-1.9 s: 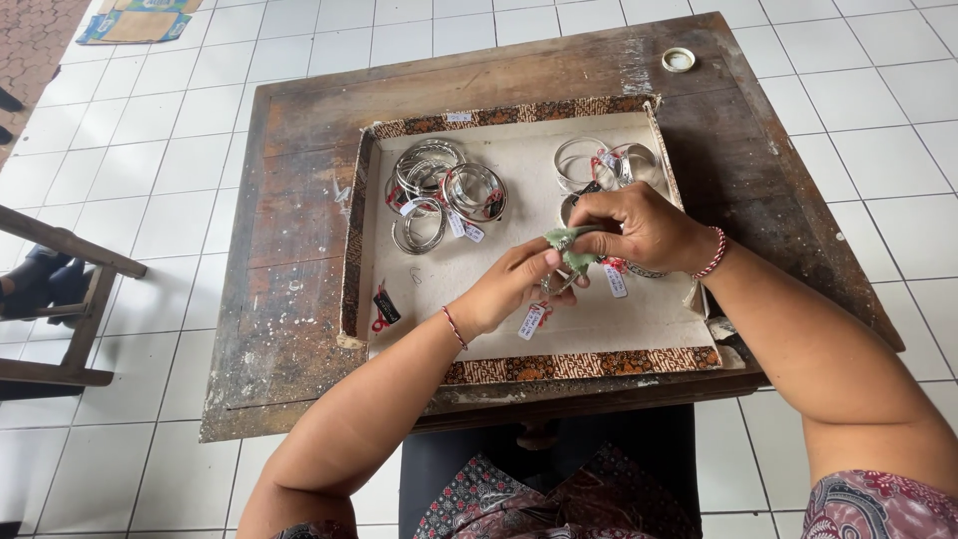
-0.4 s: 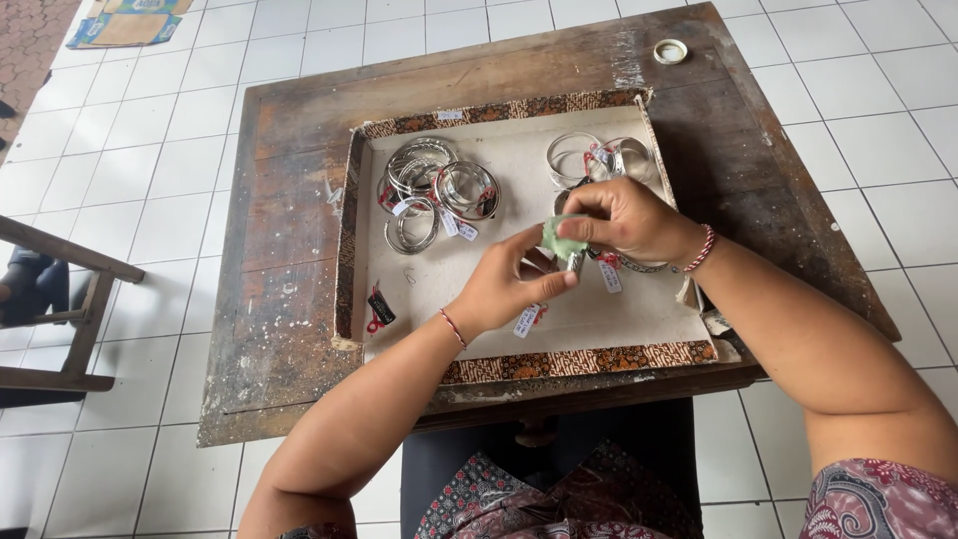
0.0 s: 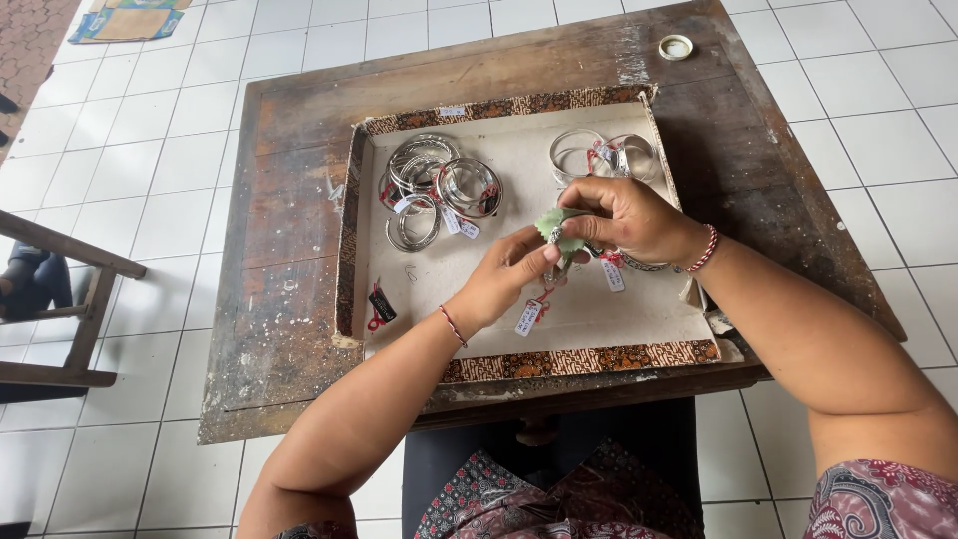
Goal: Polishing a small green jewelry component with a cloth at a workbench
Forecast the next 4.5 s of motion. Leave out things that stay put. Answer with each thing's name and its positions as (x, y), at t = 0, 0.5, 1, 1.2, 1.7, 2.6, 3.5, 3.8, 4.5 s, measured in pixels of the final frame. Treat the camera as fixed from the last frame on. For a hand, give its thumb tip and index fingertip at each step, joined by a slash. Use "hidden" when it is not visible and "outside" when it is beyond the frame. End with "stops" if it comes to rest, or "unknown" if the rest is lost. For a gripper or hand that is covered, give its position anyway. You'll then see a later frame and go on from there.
left hand: (568, 246)/(580, 232) (542, 233)/(582, 240) (548, 238)/(574, 238) (540, 238)/(571, 230) (539, 240)/(584, 236) (552, 243)/(572, 236) (543, 239)/(557, 228) (550, 238)/(563, 229) (548, 243)/(569, 230)

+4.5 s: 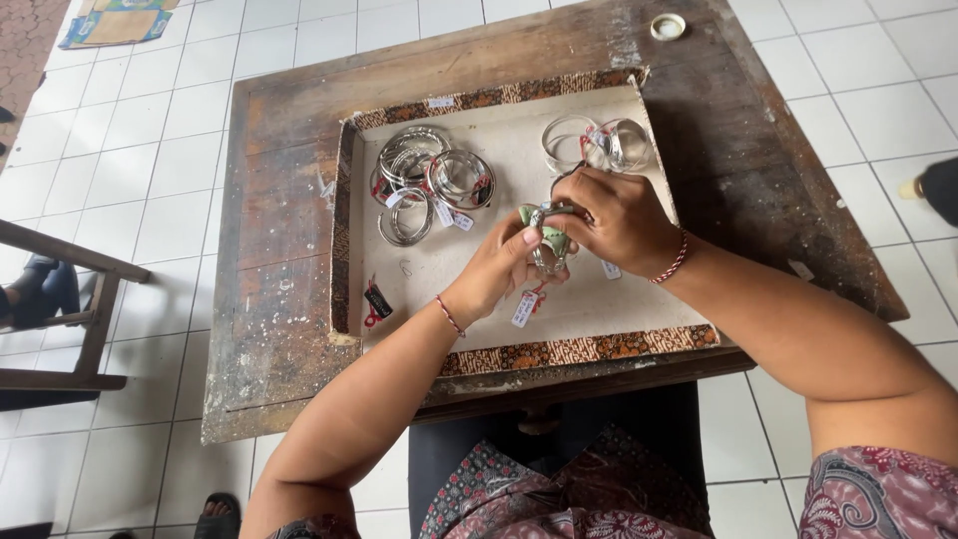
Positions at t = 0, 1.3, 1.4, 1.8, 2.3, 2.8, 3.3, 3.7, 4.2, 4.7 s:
green polishing cloth: (549, 231) (555, 222) (556, 226) (555, 233) (552, 238) (551, 231) (548, 233) (550, 240) (560, 245) (567, 245)
silver bangle bracelet: (543, 243) (537, 247) (536, 252) (536, 254) (533, 256) (529, 252) (538, 255) (546, 261) (552, 268) (546, 270)
left hand: (539, 232)/(562, 218) (522, 231)/(561, 222) (520, 233)/(566, 230) (512, 228)/(572, 241) (511, 225)/(572, 256) (506, 216)/(569, 252) (511, 217)/(571, 258) (526, 226)/(576, 257) (537, 241)/(581, 259) (543, 244)/(580, 247)
right hand: (544, 215)/(552, 199) (547, 214)/(544, 191) (546, 219)/(544, 209) (554, 223)/(558, 227) (559, 227)/(567, 237) (564, 225)/(567, 238) (553, 223)/(562, 231) (540, 239)/(548, 231) (554, 241)/(555, 242) (561, 244)/(561, 251)

